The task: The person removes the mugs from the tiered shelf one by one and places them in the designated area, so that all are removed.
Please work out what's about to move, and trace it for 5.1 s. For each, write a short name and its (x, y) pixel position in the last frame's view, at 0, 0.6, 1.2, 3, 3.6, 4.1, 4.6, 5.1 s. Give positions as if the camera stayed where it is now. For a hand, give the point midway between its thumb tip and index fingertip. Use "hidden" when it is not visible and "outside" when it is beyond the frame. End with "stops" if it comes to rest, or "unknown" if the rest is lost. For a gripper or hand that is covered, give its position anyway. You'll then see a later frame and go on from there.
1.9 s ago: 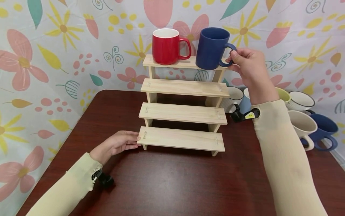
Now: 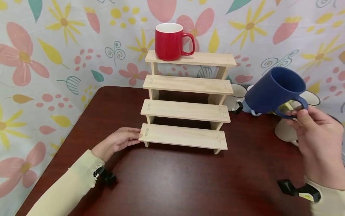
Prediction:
dark blue mug: (274, 91) (277, 113) (270, 120) (267, 123) (267, 121) (267, 121) (276, 120) (276, 120)
right hand: (303, 107) (297, 126) (287, 135) (283, 136) (281, 136) (281, 135) (288, 134) (280, 118)

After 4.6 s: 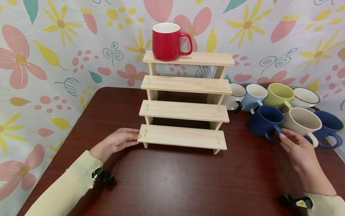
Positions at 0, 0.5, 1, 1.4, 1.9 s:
right hand: (287, 133) (279, 117) (240, 87) (217, 57) unknown

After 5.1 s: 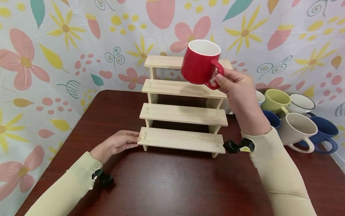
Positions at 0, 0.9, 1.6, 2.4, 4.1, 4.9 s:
red mug with white inside: (200, 62) (224, 84) (239, 99) (249, 112) (238, 129) (238, 127)
right hand: (219, 71) (247, 97) (264, 114) (271, 129) (254, 140) (252, 139)

